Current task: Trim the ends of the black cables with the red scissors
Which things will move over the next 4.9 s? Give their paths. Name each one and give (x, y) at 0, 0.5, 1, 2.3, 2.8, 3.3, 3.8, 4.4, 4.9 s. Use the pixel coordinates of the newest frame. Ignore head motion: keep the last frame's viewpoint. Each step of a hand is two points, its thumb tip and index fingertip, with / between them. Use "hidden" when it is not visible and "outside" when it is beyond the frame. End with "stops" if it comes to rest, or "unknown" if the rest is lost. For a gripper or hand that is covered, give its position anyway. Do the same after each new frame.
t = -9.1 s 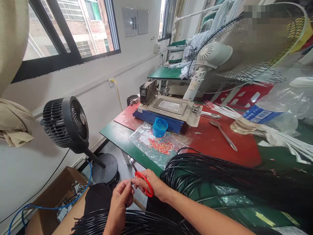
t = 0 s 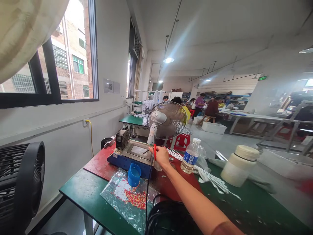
red-handled scissors: (155, 151) (146, 173) outside outside outside outside outside outside outside
single black cable: (148, 189) (136, 209) outside outside outside outside outside outside outside
right hand: (149, 146)/(151, 152) (141, 170)/(143, 174) (122, 232)/outside outside outside outside outside outside outside

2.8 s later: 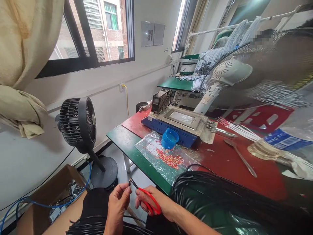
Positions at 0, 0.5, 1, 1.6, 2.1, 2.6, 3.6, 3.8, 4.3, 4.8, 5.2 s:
red-handled scissors: (146, 197) (145, 198) (145, 201) (145, 202) (147, 190) (145, 201) stops
single black cable: (129, 188) (129, 189) (127, 189) (127, 189) (132, 193) (129, 191) stops
right hand: (136, 189)/(137, 209) (137, 189)/(138, 210) (135, 193)/(139, 215) (136, 191)/(139, 217) (141, 180)/(138, 201) (136, 192)/(138, 213) (135, 203)/(145, 211) (137, 202)/(146, 209) (136, 203)/(149, 207) (133, 204)/(145, 211) (134, 201)/(140, 216)

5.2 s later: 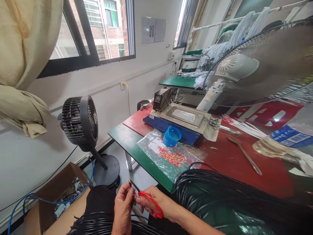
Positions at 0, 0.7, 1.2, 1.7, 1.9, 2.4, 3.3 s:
right hand: (137, 198)/(142, 212) (136, 194)/(140, 210) (138, 196)/(142, 198) (135, 198)/(143, 203) stops

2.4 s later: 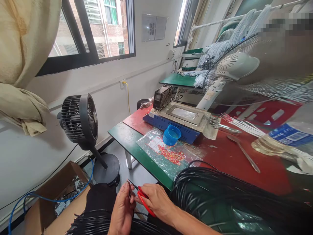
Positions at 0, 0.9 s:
left hand: (127, 184)/(131, 183) (134, 188)/(134, 181)
right hand: (135, 195)/(144, 202) (141, 197)/(143, 202)

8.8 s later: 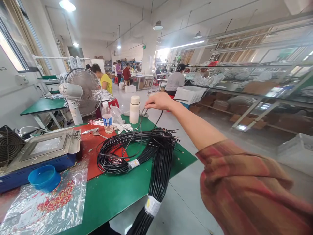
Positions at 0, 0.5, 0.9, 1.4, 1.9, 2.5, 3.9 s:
single black cable: (143, 114) (158, 147) hidden hidden hidden hidden hidden
long bundle of black cables: (153, 206) (153, 206) (153, 206) (153, 206) (153, 206) outside hidden
right hand: (146, 107)/(145, 106) (151, 131)/(151, 129) (147, 141)/(145, 140) outside outside outside outside

